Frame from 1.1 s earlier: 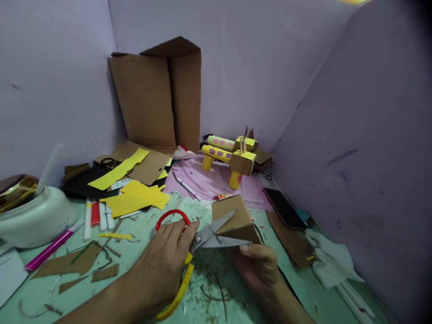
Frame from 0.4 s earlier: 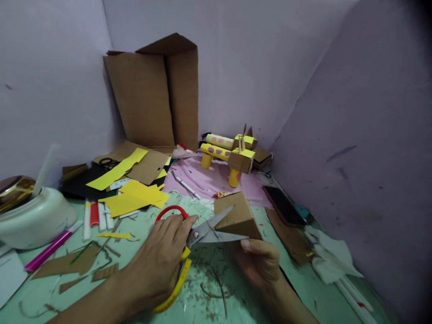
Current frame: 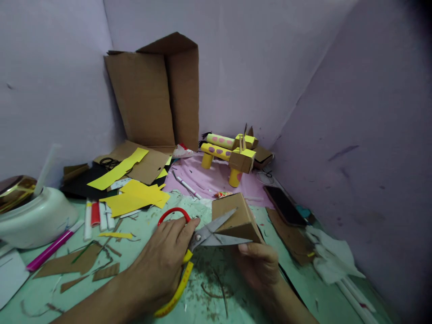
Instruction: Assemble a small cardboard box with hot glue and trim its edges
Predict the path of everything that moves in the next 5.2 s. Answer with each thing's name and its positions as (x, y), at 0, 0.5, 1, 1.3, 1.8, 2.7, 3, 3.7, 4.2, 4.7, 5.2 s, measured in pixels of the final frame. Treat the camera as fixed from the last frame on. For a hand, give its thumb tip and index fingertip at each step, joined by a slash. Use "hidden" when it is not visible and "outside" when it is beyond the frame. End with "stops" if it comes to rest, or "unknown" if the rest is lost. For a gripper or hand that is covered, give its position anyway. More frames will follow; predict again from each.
red and yellow handled scissors: (192, 239) (192, 242) (191, 245) (190, 245) (175, 238) (148, 225) stops
small brown cardboard box: (236, 220) (235, 221) (235, 222) (233, 223) (233, 225) (225, 232) (214, 245) (214, 244) (211, 237) (216, 229) (209, 239)
right hand: (242, 249)/(234, 204) (242, 252)/(234, 205) (239, 248)/(234, 205) (237, 243)/(234, 206) (238, 244)/(233, 209) (243, 258)/(222, 210) (226, 276)/(219, 216) (225, 272)/(220, 215) (228, 254)/(223, 209) (218, 253)/(226, 207) (218, 266)/(215, 208)

